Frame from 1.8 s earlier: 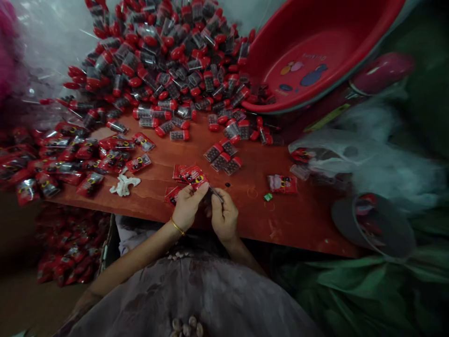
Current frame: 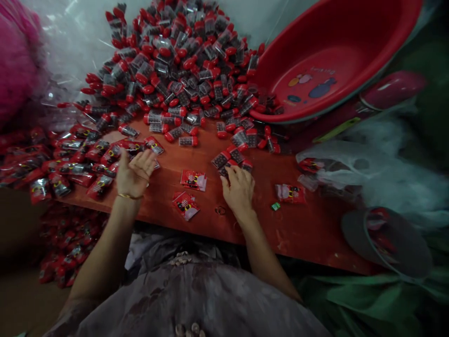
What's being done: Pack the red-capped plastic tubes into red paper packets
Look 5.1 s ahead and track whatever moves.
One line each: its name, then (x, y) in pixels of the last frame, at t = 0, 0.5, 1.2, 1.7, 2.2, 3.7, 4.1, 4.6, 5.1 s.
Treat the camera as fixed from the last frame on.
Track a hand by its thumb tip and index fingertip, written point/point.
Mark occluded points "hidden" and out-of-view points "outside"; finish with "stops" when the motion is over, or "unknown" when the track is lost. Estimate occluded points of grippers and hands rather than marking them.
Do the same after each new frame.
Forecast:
red printed packet: (194, 180) (196, 179) (196, 175) (205, 164) (204, 177) (207, 186) (209, 187) (209, 183) (206, 179)
red-capped plastic tube: (227, 168) (232, 170) (232, 170) (232, 170) (232, 170) (228, 205) (222, 199) (223, 195) (219, 190)
left hand: (124, 146)/(146, 149) (195, 183)/(195, 168) (195, 173)/(197, 171) (193, 173)/(190, 169) (205, 176)/(204, 175) (208, 176)/(202, 187) (210, 177)/(207, 180) (214, 182)/(208, 184) (220, 188)/(215, 190)
right hand: (224, 175)/(224, 167) (202, 184)/(197, 177) (202, 176)/(205, 173) (212, 162)/(209, 166) (211, 175)/(204, 181) (232, 206)/(227, 200) (224, 197)/(220, 193) (222, 196)/(220, 190) (217, 192)/(217, 190)

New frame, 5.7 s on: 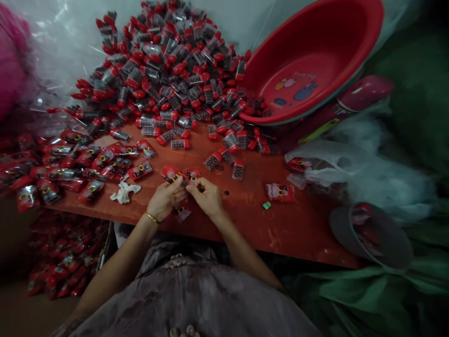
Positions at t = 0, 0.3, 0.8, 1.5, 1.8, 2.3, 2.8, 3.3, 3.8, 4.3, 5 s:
red printed packet: (173, 177) (140, 152) (140, 164) stops
red printed packet: (191, 176) (191, 176) (192, 178) (197, 170) (204, 174) (210, 173) (199, 174) (201, 182) (200, 177) stops
red-capped plastic tube: (238, 170) (238, 170) (238, 170) (238, 170) (238, 170) (239, 169) (233, 170) (214, 195) (214, 190) stops
left hand: (183, 175)/(184, 181) (127, 151)/(144, 153) (190, 176)/(188, 168) (196, 168)/(197, 176) (206, 177)/(205, 180) (208, 172)/(202, 176) (197, 169)/(196, 172) (201, 174)/(194, 180) (205, 179)/(197, 179) (209, 184)/(203, 184) (207, 185)/(209, 191)
right hand: (189, 183)/(193, 189) (197, 182)/(197, 177) (195, 181)/(195, 174) (200, 179)/(203, 167) (207, 178)/(207, 191) (227, 169)/(238, 167) (232, 174)/(237, 172) (220, 196)/(218, 195) (215, 192)/(215, 190) (212, 192)/(212, 188) (211, 194)/(209, 193)

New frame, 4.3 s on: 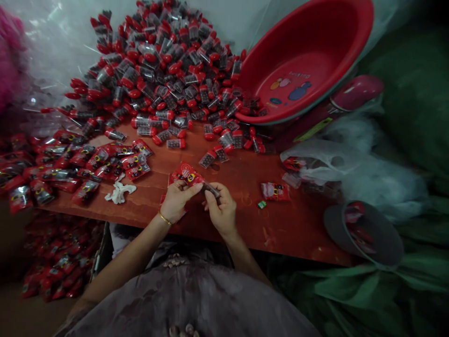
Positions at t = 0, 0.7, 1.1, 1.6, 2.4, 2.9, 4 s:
red printed packet: (190, 176) (193, 175) (187, 180) (182, 179) (135, 157) hidden hidden
red-capped plastic tube: (208, 188) (206, 191) (204, 192) (192, 188) hidden hidden hidden
red-capped plastic tube: (208, 159) (208, 159) (208, 159) (208, 159) (209, 164) (210, 168) (212, 169)
left hand: (203, 184)/(197, 184) (201, 185)/(203, 191) (201, 183)/(204, 185) (193, 181)/(197, 185) (125, 145)/(130, 149) (154, 159)/(160, 164) (194, 175)/(191, 177)
right hand: (206, 192)/(206, 188) (205, 194)/(203, 193) (200, 195)/(201, 193) (189, 193)/(194, 191) (197, 170)/(200, 161) (191, 181)/(187, 177) (194, 179)/(194, 189)

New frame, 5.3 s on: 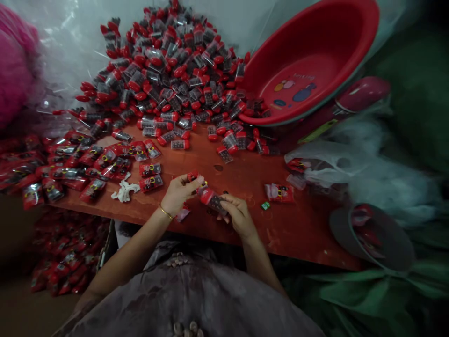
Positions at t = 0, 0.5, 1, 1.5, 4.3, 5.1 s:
red printed packet: (196, 182) (200, 174) (197, 171) (194, 175) (194, 170) (199, 175)
red-capped plastic tube: (214, 201) (213, 191) (210, 185) (208, 189) (203, 188) (214, 194)
left hand: (207, 180)/(201, 181) (209, 186)/(206, 184) (209, 184)/(206, 184) (207, 183)/(203, 182) (206, 174)/(209, 176) (222, 183)/(220, 185)
right hand: (220, 201)/(213, 205) (215, 194)/(208, 195) (213, 191)/(206, 196) (212, 193)/(207, 198) (208, 191)/(203, 198) (210, 199)/(206, 194)

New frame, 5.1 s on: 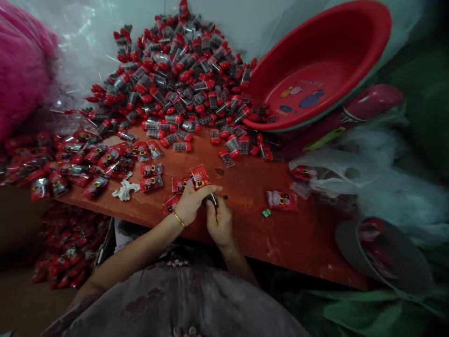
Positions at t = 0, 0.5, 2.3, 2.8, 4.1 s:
red printed packet: (199, 178) (214, 181) (130, 164) hidden hidden
left hand: (220, 186)/(219, 189) (223, 188)/(222, 196) (138, 161)/(134, 165) (159, 156)/(158, 145) (140, 145)/(141, 138)
right hand: (207, 202)/(204, 197) (225, 206)/(213, 207) (229, 228)/(220, 231) (170, 149)/(171, 139) (174, 128)/(178, 113)

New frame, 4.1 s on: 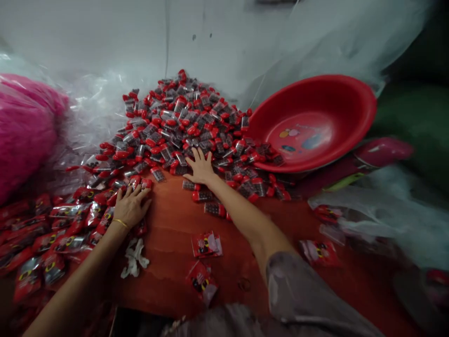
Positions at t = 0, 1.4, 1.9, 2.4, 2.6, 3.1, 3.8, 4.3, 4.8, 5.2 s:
red printed packet: (206, 244) (195, 236) (202, 243) (199, 242) (203, 243) (207, 246) (217, 259) (216, 250) (215, 247) (207, 243)
red-capped plastic tube: hidden (219, 225) (219, 225) (214, 220) (221, 227) (239, 249) (247, 283) (244, 272) (240, 267) (227, 263)
left hand: (150, 198)/(150, 188) (190, 244)/(184, 229) (209, 257)/(202, 266) (200, 241)/(194, 239) (202, 234)/(199, 241) (211, 243)/(205, 242) (223, 259)/(220, 255) (234, 262)/(227, 255) (233, 259)/(232, 266) (223, 251)/(225, 248)
right hand: (184, 174)/(186, 158) (203, 241)/(198, 238) (215, 253)/(216, 270) (213, 224)/(210, 214) (229, 230)/(217, 222) (237, 252)/(245, 251) (243, 278)/(240, 273) (239, 268)/(234, 262) (234, 262)/(229, 260) (230, 264)/(228, 259)

